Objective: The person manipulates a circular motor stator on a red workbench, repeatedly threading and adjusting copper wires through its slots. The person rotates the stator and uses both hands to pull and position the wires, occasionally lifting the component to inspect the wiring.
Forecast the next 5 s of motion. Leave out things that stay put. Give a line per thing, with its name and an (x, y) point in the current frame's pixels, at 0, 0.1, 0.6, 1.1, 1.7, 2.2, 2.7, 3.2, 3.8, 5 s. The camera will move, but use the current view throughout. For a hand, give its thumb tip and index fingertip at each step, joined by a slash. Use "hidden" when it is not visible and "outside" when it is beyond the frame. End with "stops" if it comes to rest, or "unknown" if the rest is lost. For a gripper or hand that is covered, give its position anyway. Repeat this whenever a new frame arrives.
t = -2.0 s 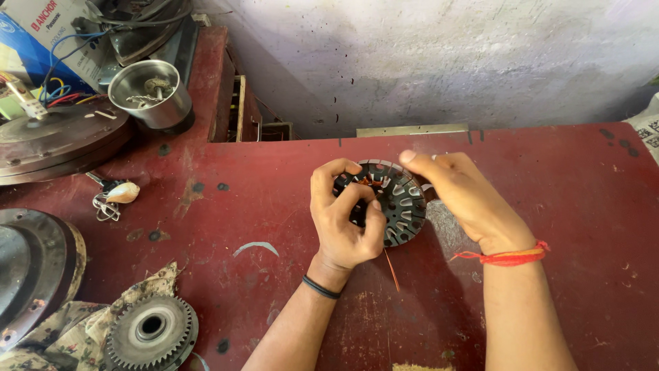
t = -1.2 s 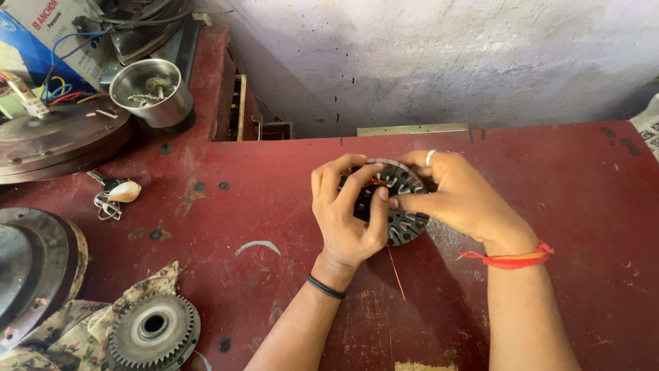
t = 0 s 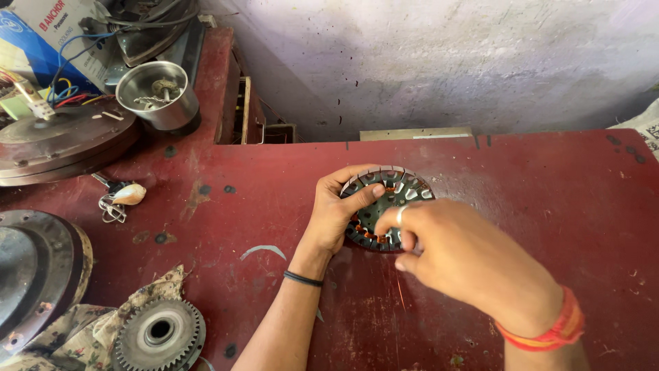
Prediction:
thin copper wire: (399, 289) (394, 290) (304, 343) (361, 265) (378, 248) (383, 247) (379, 247) (376, 236) (380, 229) (373, 292)
left hand: (381, 189)/(380, 170) (382, 189)/(383, 174) (380, 190)/(378, 170) (386, 193)/(379, 181) (381, 185)/(382, 176) (383, 185)/(383, 176) (380, 185)/(381, 178) (386, 191)/(381, 179) (392, 195)/(385, 179) (386, 201)/(394, 179)
right hand: (397, 258)/(384, 231) (392, 267)/(382, 243) (311, 305)/(326, 303) (305, 361)/(322, 346) (413, 179)/(410, 167) (394, 186)/(392, 178) (402, 197)/(399, 183) (403, 201)/(399, 189) (407, 188)/(415, 173) (407, 223)/(406, 216)

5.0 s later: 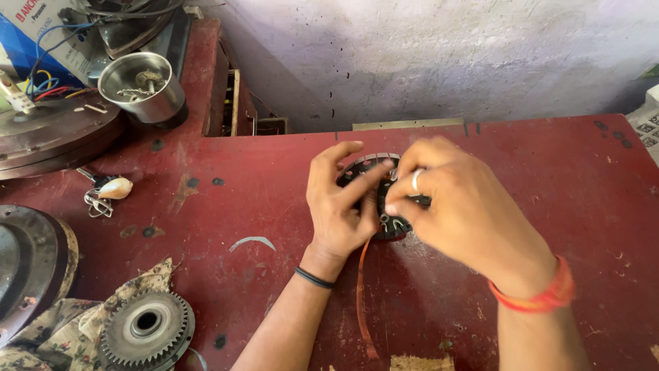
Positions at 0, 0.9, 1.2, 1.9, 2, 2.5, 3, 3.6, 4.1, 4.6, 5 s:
thin copper wire: (360, 278) (392, 264) (398, 245) (393, 270) (390, 244) (404, 255) (382, 261) (386, 260) (392, 256) (395, 247) (390, 261)
left hand: (374, 188)/(382, 165) (375, 186)/(379, 174) (385, 187)/(382, 171) (388, 183)/(379, 182) (385, 177)/(374, 178) (391, 182)/(383, 178) (381, 172)/(369, 169) (391, 184)/(389, 171) (392, 188)/(390, 174) (386, 190)/(383, 176) (382, 184)/(379, 172)
right hand: (394, 209)/(393, 202) (398, 143)/(399, 137) (398, 142)/(403, 139) (406, 146)/(407, 143) (403, 150)/(404, 143) (411, 144)/(414, 139) (394, 156)/(395, 150) (401, 147)/(403, 142) (411, 148)/(405, 145) (419, 152)/(412, 154) (409, 154)/(421, 164)

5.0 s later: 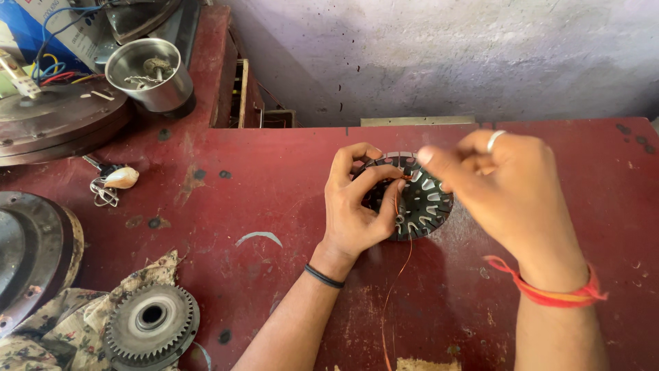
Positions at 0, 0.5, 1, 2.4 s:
thin copper wire: (404, 265) (418, 278) (406, 274) (424, 265)
left hand: (398, 186)/(396, 174) (398, 180)/(396, 170) (404, 183)/(394, 170) (384, 177)/(383, 163)
right hand: (428, 156)/(439, 167) (432, 168)/(430, 160) (422, 181)/(422, 183) (408, 188)/(426, 187)

